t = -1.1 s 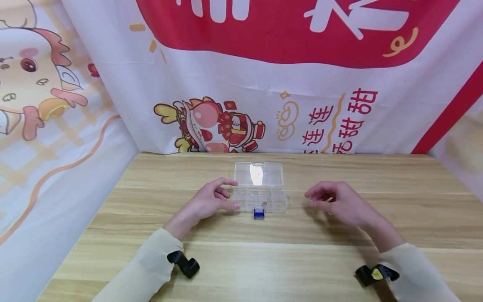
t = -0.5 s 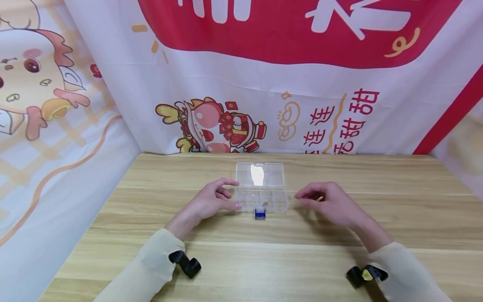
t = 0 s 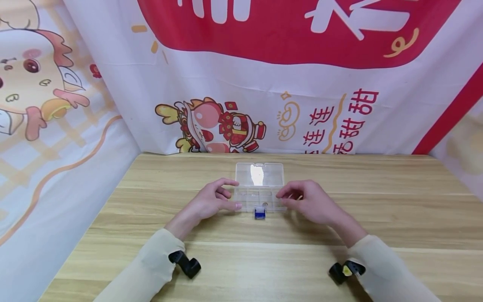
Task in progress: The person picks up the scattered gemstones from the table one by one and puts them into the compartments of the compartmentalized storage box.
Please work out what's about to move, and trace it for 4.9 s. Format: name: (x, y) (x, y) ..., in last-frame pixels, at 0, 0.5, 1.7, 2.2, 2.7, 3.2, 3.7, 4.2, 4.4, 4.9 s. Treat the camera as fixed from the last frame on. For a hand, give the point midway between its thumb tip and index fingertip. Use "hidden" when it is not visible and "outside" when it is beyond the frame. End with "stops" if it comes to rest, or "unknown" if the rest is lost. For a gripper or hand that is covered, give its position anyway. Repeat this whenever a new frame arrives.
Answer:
small clear gemstone: (278, 198) (263, 198) (254, 202) (255, 203) (254, 202) hidden hidden hidden hidden hidden
right hand: (276, 199) (261, 200) (251, 202) (251, 203) (251, 202) (267, 194) (294, 195) (317, 202) (322, 206) (324, 212)

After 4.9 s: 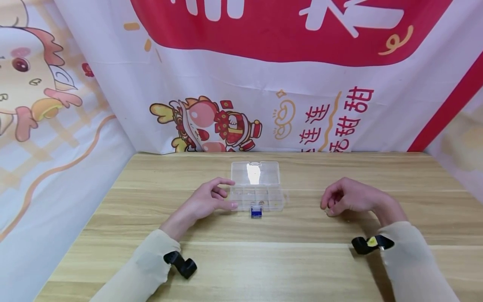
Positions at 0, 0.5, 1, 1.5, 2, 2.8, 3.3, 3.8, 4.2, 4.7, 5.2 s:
small clear gemstone: (326, 211) (316, 202) (304, 190) (298, 185) (289, 184) (265, 191) (245, 194) (239, 199) stops
right hand: (320, 210) (313, 202) (300, 190) (295, 186) (286, 185) (263, 191) (241, 194) (236, 199) stops

